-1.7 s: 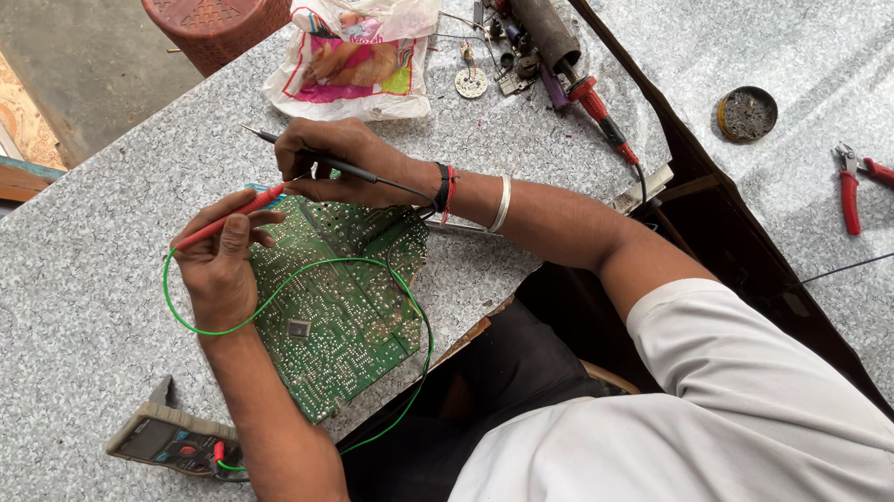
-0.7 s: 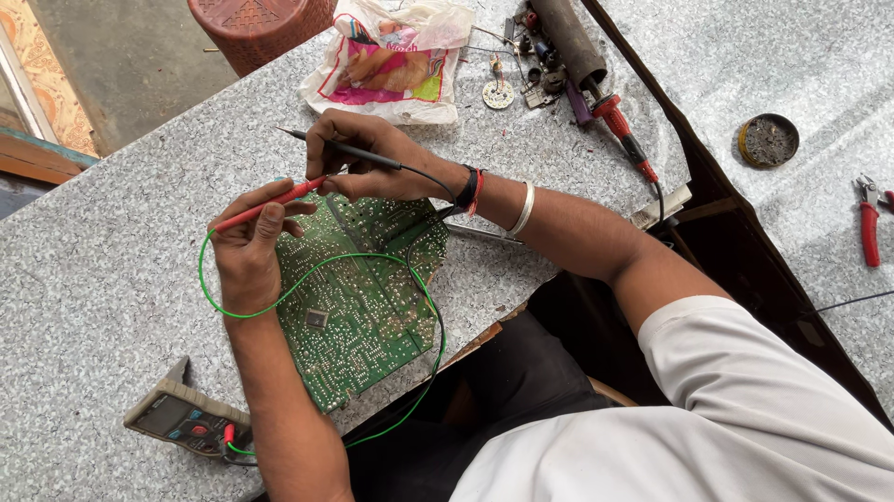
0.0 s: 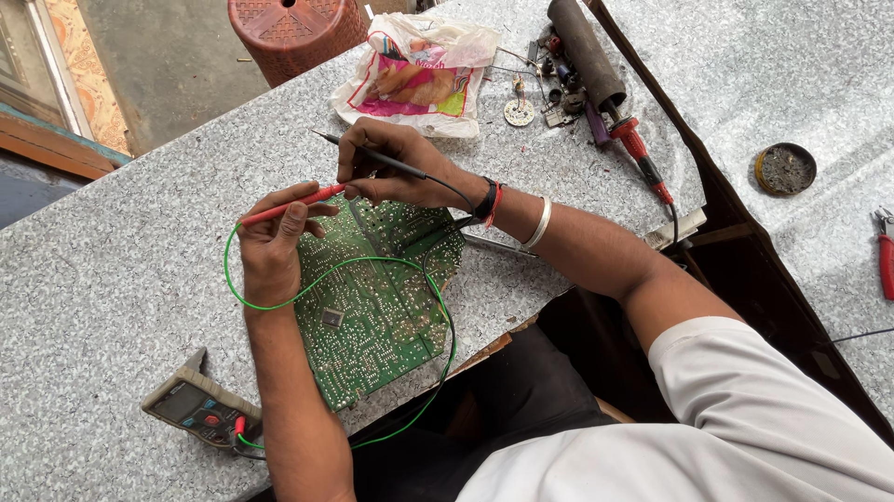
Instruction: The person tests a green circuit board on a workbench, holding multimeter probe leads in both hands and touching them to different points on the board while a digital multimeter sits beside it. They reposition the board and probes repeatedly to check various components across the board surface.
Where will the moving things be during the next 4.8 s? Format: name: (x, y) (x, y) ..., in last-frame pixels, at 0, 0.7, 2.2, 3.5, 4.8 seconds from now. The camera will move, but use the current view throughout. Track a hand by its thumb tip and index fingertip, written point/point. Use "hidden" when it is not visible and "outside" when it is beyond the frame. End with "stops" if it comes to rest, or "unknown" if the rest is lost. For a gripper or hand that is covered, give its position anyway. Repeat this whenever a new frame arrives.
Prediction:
red multimeter probe with green lead: (292, 205) (292, 206) (283, 194) (238, 205) (283, 205)
black multimeter probe with black lead: (374, 155) (375, 158) (370, 171) (365, 164) (364, 176)
left hand: (302, 205)/(312, 188) (303, 205)/(313, 187) (294, 191)/(306, 180) (239, 202)/(257, 208) (284, 199)/(301, 205)

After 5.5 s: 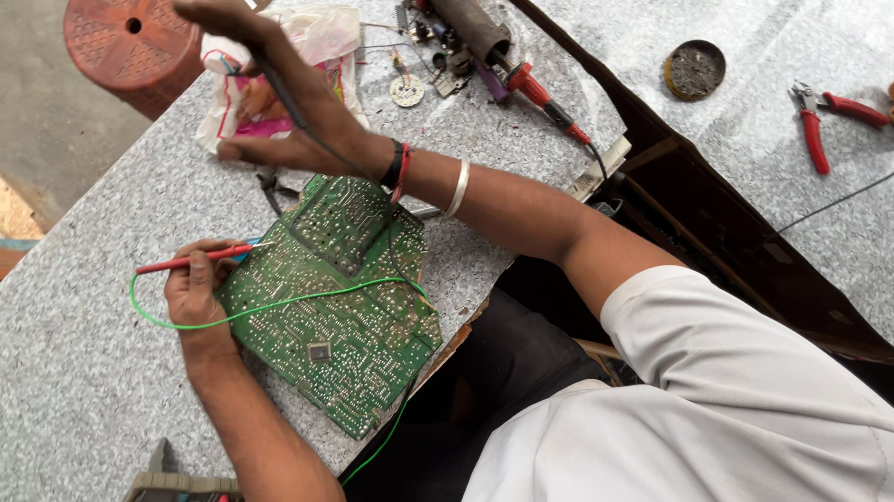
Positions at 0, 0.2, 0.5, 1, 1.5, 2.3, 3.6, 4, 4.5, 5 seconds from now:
black multimeter probe with black lead: (277, 84) (281, 73) (279, 56) (243, 70) (240, 81) (250, 205) (281, 222) (281, 230) stops
left hand: (196, 250)/(218, 245) (198, 249)/(220, 244) (195, 251)/(218, 245) (188, 256)/(214, 254) (188, 256)/(214, 254) (203, 248)/(222, 244) (210, 238)/(233, 238) (189, 245)/(218, 241) (191, 250)/(213, 248) (198, 253)/(212, 251)
right hand: (222, 153)/(218, 20) (229, 144)/(246, 4) (225, 156)/outside (222, 189)/(221, 25) (230, 191)/(229, 48) (280, 254)/(212, 191) (293, 274)/(270, 233) (289, 278)/(269, 238) stops

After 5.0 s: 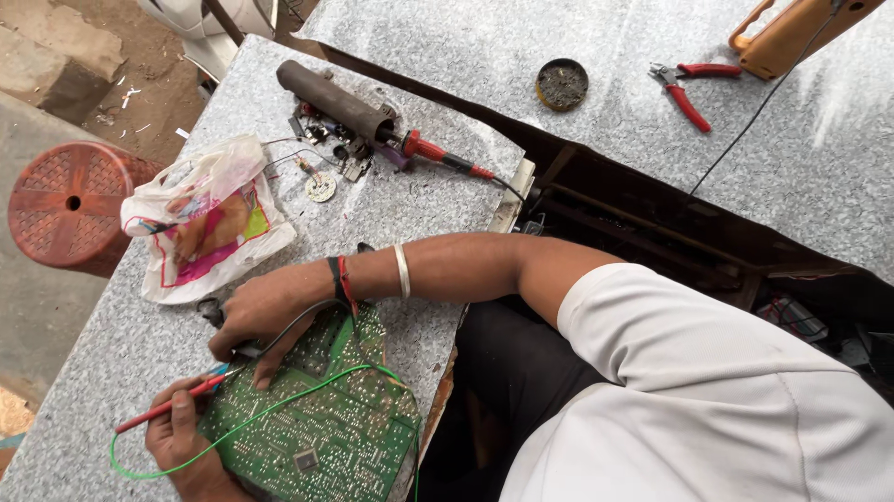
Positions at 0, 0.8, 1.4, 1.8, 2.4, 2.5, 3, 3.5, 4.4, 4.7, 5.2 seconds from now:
red multimeter probe with green lead: (172, 403) (172, 403) (174, 395) (175, 395) (188, 386) (192, 383) (188, 387) (189, 386) (190, 383) (187, 386) (186, 389)
black multimeter probe with black lead: (246, 350) (249, 348) (251, 340) (255, 340) (260, 329) (262, 317) (258, 325) (259, 324) (257, 317) stops
left hand: (179, 393)/(194, 385) (178, 392)/(194, 385) (181, 382)/(194, 372) (182, 382)/(195, 372) (194, 375)/(207, 365) (201, 371)/(212, 362) (196, 374)/(209, 368) (208, 370)/(211, 365) stops
right hand: (266, 392)/(241, 357) (268, 393)/(236, 357) (268, 383)/(235, 349) (270, 383)/(238, 350) (284, 373)/(250, 343) (287, 364)/(255, 333) (274, 364)/(255, 333) (275, 363)/(257, 332) (256, 347)/(251, 333) stops

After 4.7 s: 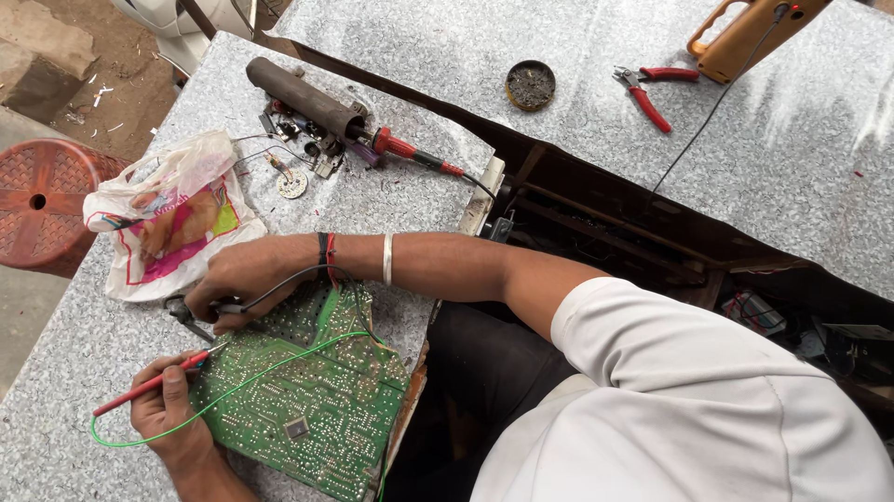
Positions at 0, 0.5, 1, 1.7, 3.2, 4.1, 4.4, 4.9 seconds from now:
red multimeter probe with green lead: (152, 383) (150, 386) (146, 390) (149, 385) (195, 362) stops
black multimeter probe with black lead: (228, 308) (228, 310) (254, 256) (326, 279) stops
green circuit board: (303, 386) (303, 386) (303, 386) (303, 386) (343, 379) stops
left hand: (174, 367)/(177, 363) (170, 371)/(176, 367) (168, 376)/(174, 376) (169, 370)/(174, 367) (226, 346)/(218, 340) stops
right hand: (223, 335)/(216, 322) (222, 336)/(216, 322) (225, 277)/(216, 263) (301, 307)/(248, 261) (301, 318)/(289, 309) stops

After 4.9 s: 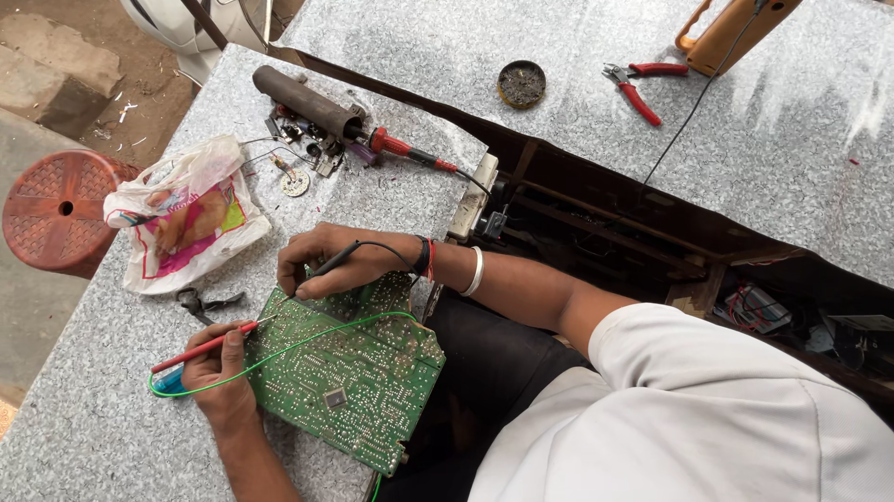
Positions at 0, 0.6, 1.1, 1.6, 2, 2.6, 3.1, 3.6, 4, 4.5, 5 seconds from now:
red multimeter probe with green lead: (205, 347) (178, 368) (150, 385) (168, 361) (165, 363) (168, 349) (182, 347) stops
black multimeter probe with black lead: (327, 266) (381, 168) (307, 180) (238, 263) (232, 277) (238, 261) (255, 261) (256, 265) stops
green circuit board: (344, 363) (324, 363) (301, 359) (308, 360) (299, 372) (300, 357) stops
left hand: (234, 333)/(227, 329) (194, 357)/(197, 352) (159, 366)/(167, 360) (189, 345)/(187, 342) (195, 345)/(194, 342) (179, 342)/(183, 337) (174, 347)/(200, 334) stops
right hand: (302, 299)/(294, 291) (343, 160)/(335, 149) (254, 180)/(239, 176) (226, 315)/(216, 311) (219, 325)/(212, 322) (227, 309)/(229, 302) (250, 305)/(249, 304) (253, 310)/(252, 310) stops

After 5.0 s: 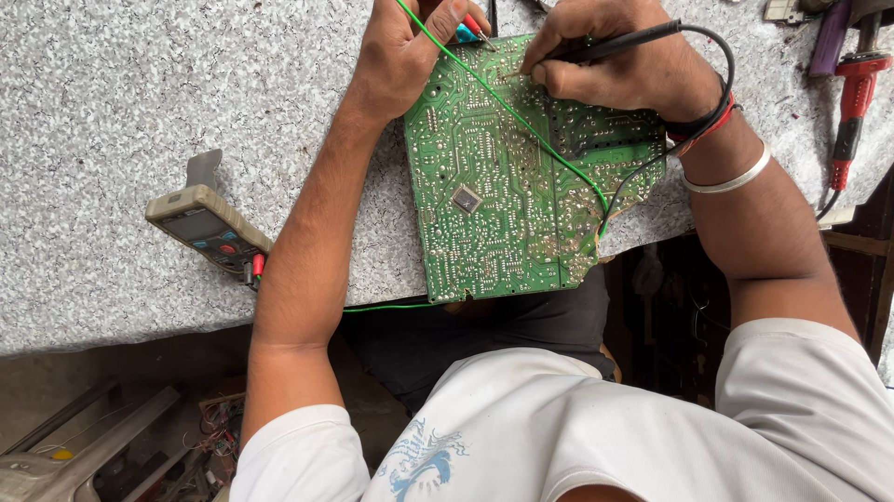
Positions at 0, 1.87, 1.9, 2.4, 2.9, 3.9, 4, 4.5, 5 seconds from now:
red multimeter probe with green lead: (458, 10) (452, 12) (452, 12) (441, 17) (442, 21) (443, 29) (443, 28) (439, 24) (436, 25)
black multimeter probe with black lead: (612, 45) hidden hidden (601, 21) (615, 29) (608, 43) (613, 41) (606, 43) (603, 44)
left hand: (460, 7)/(469, 19) (472, 29)/(458, 20) (472, 29)/(458, 20) (445, 2)/(454, 5) unknown
right hand: (545, 74)/(538, 68) (585, 17)/(585, 13) (586, 19)/(585, 14) (561, 51)/(554, 42) (551, 63)/(539, 55) (543, 75)/(536, 71) stops

